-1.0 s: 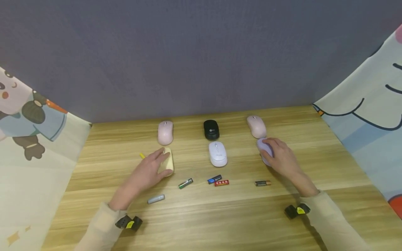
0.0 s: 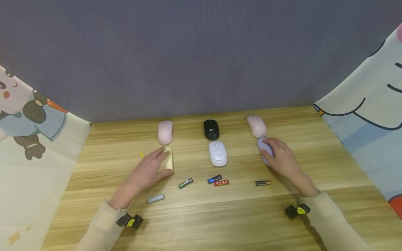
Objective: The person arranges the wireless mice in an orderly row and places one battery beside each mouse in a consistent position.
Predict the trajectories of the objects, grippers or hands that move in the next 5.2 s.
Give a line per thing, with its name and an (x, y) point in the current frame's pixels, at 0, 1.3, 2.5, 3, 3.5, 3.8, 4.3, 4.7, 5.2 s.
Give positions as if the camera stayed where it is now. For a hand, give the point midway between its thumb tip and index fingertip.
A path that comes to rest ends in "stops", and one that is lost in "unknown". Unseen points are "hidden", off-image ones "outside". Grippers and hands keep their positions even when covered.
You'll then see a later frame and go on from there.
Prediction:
black and copper battery: (263, 183) (263, 183) (262, 183) (262, 183) (261, 181) (261, 173) (263, 151) (267, 137) (271, 127)
right hand: (266, 146) (260, 169) (262, 185) (262, 186) (261, 185) (261, 177) (264, 155) (268, 140) (273, 129)

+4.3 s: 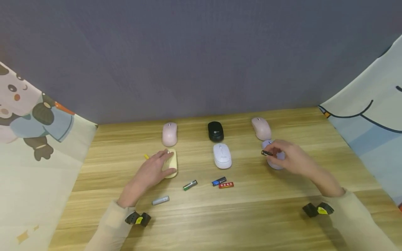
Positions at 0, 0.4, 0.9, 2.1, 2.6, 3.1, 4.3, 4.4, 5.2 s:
black and copper battery: (268, 153) (272, 139) (275, 129) stops
right hand: (269, 157) (274, 142) (278, 131) (278, 130) (277, 130) (277, 130) (280, 125) (279, 124) (257, 136)

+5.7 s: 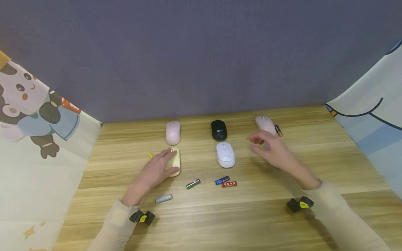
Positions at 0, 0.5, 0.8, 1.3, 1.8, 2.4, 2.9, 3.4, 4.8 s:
right hand: (252, 144) (240, 165) (234, 177) (231, 189) (231, 191) (231, 191) (231, 191) (232, 192) (225, 192)

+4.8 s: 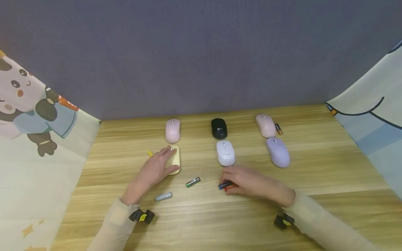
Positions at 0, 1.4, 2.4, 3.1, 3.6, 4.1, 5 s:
blue and black battery: (225, 185) (231, 181) (232, 180) (235, 165) (236, 144) (237, 127) (233, 126)
right hand: (225, 192) (226, 189) (227, 188) (230, 172) (234, 147) (237, 128) (234, 126)

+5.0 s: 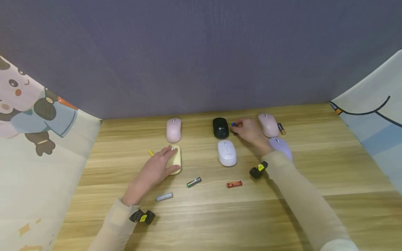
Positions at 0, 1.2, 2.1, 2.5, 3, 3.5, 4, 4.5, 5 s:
right hand: (235, 126) (235, 126) (238, 124) (243, 125) (257, 131) (269, 139) (273, 145) (275, 148) (275, 149)

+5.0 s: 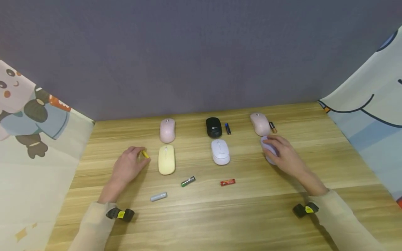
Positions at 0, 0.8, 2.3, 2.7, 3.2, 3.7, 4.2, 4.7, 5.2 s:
yellow battery: (146, 155) (144, 153) (176, 130) (179, 131) stops
left hand: (147, 155) (147, 154) (178, 131) (180, 132) stops

